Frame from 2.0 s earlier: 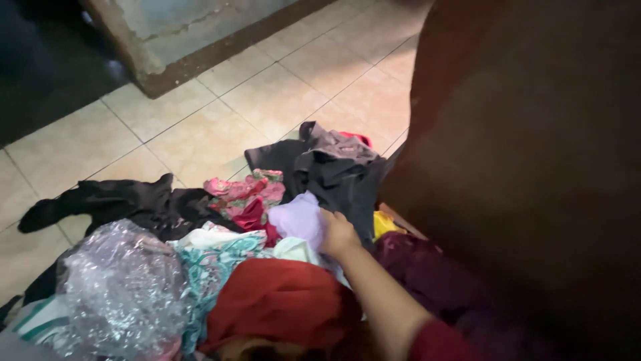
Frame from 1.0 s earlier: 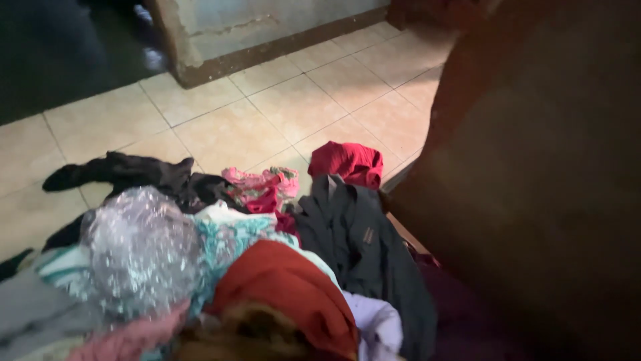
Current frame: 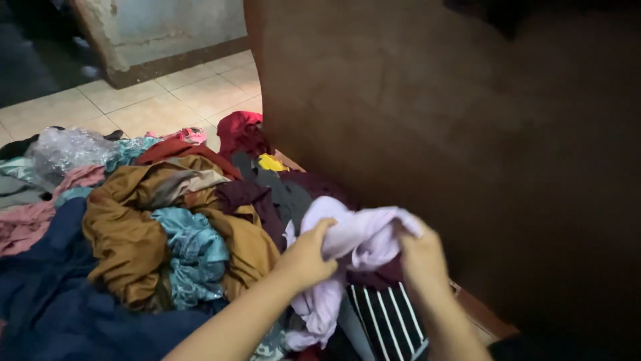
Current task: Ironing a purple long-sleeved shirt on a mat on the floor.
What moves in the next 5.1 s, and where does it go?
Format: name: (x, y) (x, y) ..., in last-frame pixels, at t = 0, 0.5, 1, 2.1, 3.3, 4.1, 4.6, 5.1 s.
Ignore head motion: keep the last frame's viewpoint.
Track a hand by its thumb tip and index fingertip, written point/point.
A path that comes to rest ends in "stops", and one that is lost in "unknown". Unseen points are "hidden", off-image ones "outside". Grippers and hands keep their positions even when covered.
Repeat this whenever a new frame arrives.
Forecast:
purple long-sleeved shirt: (343, 246) (439, 241) (459, 278) (341, 272) (239, 358) outside hidden hidden
left hand: (329, 263)/(330, 224) (375, 319)/(373, 284) (341, 317)/(337, 279) (227, 243)/(234, 247) (245, 349)/(259, 337) outside unknown
right hand: (398, 228)/(387, 217) (542, 173)/(516, 170) unknown

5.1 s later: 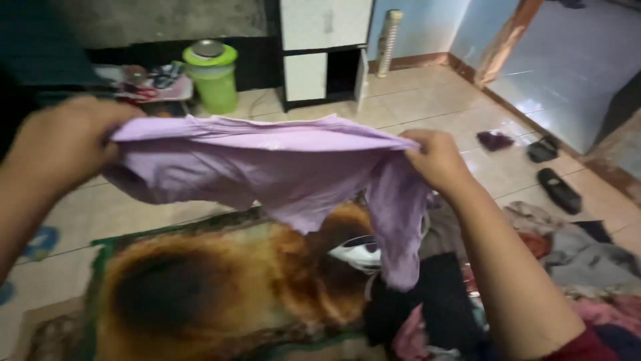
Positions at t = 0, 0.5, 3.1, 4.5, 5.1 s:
purple long-sleeved shirt: (285, 170) (169, 222) (197, 213) (144, 273) (128, 280)
left hand: (113, 141)/(134, 113) (0, 185)/(19, 169) (153, 273)/(129, 280) (185, 307)/(199, 316) (76, 338)/(98, 312)
right hand: (406, 157)/(396, 148) (314, 154)/(314, 157) (269, 241)/(274, 236) (223, 275)/(221, 273) (303, 257)/(294, 251)

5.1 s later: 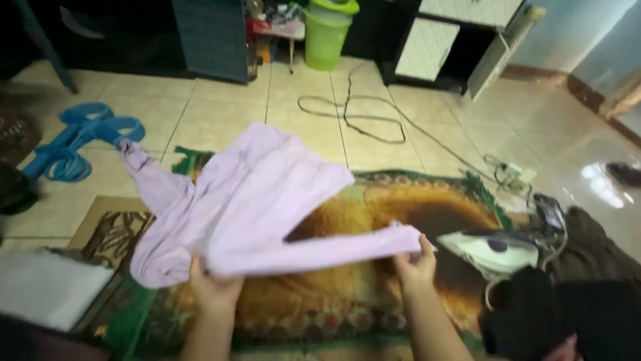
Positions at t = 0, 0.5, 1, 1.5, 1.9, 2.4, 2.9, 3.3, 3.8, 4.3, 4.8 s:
purple long-sleeved shirt: (245, 206) (258, 164) (244, 167) (236, 171) (243, 168) (237, 164) (252, 167) (240, 174) (233, 191) (220, 204) (226, 213)
white electric iron: (491, 251) (491, 251) (491, 251) (491, 251) (491, 251) (491, 251) (491, 251) (491, 251) (491, 251) (456, 246) (350, 270)
left hand: (195, 249)/(214, 229) (180, 177)/(174, 167) (174, 234)/(132, 236) (179, 241)/(158, 238) (177, 202)/(183, 200) (198, 193)/(204, 190) (181, 173)/(182, 175) (194, 229)/(186, 225) (175, 247)/(160, 243) (252, 260)/(255, 238) (250, 274)/(251, 241)
right hand: (422, 235)/(409, 226) (435, 185)/(428, 188) (413, 227)/(408, 230) (416, 232)/(413, 237) (426, 234)/(420, 233) (427, 234)/(426, 238) (455, 211)/(449, 211) (423, 241)/(422, 245) (412, 246)/(425, 234) (458, 237)/(470, 238) (351, 269)/(373, 261)

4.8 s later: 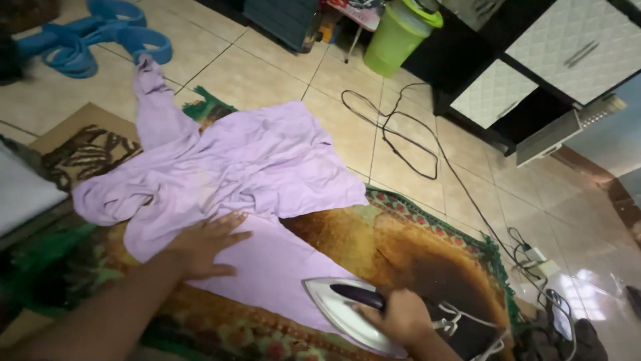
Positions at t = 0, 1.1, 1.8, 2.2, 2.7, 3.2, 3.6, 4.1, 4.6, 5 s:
purple long-sleeved shirt: (230, 191) (228, 185) (228, 185) (228, 185) (228, 185) (228, 185) (228, 185) (228, 185) (251, 193) (234, 194)
white electric iron: (353, 309) (305, 323) (351, 294) (332, 279) (330, 284) (285, 319) (318, 287) (308, 303) (114, 294) (17, 337)
left hand: (235, 273)/(249, 233) (246, 257)/(244, 229) (243, 268)/(241, 239) (242, 271)/(240, 239) (241, 272)/(239, 242) (240, 274)/(240, 244) (240, 272)/(239, 246) (241, 277)/(241, 249) (182, 256)/(181, 250) (165, 241)/(156, 230)
right hand: (356, 312)/(380, 308) (313, 282)/(340, 293) (357, 316)/(377, 310) (365, 283)/(383, 283) (364, 296)/(389, 290) (346, 311)/(367, 310) (363, 270)/(387, 284) (364, 292)/(385, 307) (263, 277)/(288, 268) (237, 278)/(268, 274)

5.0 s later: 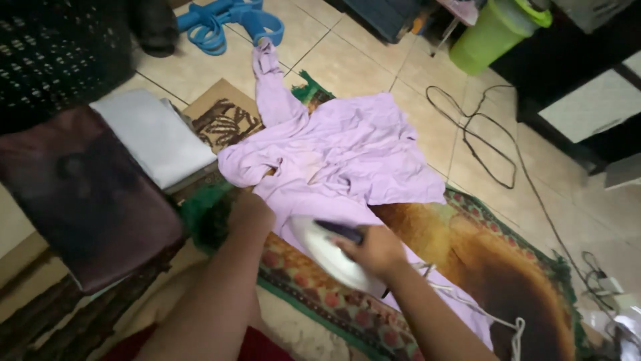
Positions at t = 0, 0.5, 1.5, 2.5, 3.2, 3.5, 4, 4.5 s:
purple long-sleeved shirt: (325, 170) (315, 174) (326, 151) stops
white electric iron: (335, 251) (335, 271) (440, 285) (439, 284) (380, 240) (365, 212) (456, 282) (431, 268)
left hand: (261, 207)/(251, 197) (262, 203)/(254, 196) (316, 248)/(318, 218) (318, 248)/(320, 218) (327, 254)/(320, 229) (323, 252)/(315, 228) (321, 247)/(314, 224) (321, 245)/(313, 222)
right hand: (334, 244)/(354, 244) (337, 272)/(358, 264) (440, 270)/(460, 291) (436, 272)/(456, 291) (377, 232)/(397, 241) (359, 195)/(375, 202) (456, 262)/(474, 283) (430, 255)/(454, 273)

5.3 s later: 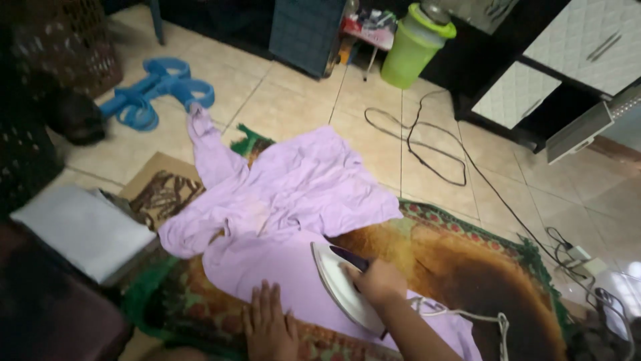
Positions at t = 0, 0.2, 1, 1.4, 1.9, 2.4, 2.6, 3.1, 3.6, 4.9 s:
purple long-sleeved shirt: (280, 211) (280, 211) (271, 209) (269, 201) (275, 202) (277, 204) (280, 205) (294, 211) (292, 207) (308, 204)
white electric iron: (347, 284) (337, 266) (373, 314) (463, 316) (504, 300) (499, 287) stops
left hand: (291, 310)/(275, 285) (293, 308)/(277, 282) (225, 279)/(224, 271) (228, 297)/(215, 272) (203, 291)/(198, 283) (174, 233)/(169, 229) (164, 236)/(166, 237) (190, 242)/(160, 235) (349, 341)/(347, 298) (353, 318)/(349, 279)
right hand: (341, 267)/(362, 277) (331, 246)/(354, 253) (360, 287)/(383, 297) (447, 287)/(477, 303) (479, 323)/(480, 306) (435, 320)/(449, 319) (423, 334)/(433, 330) (423, 346)/(428, 346) (424, 302)/(435, 306) (415, 310)/(421, 313)

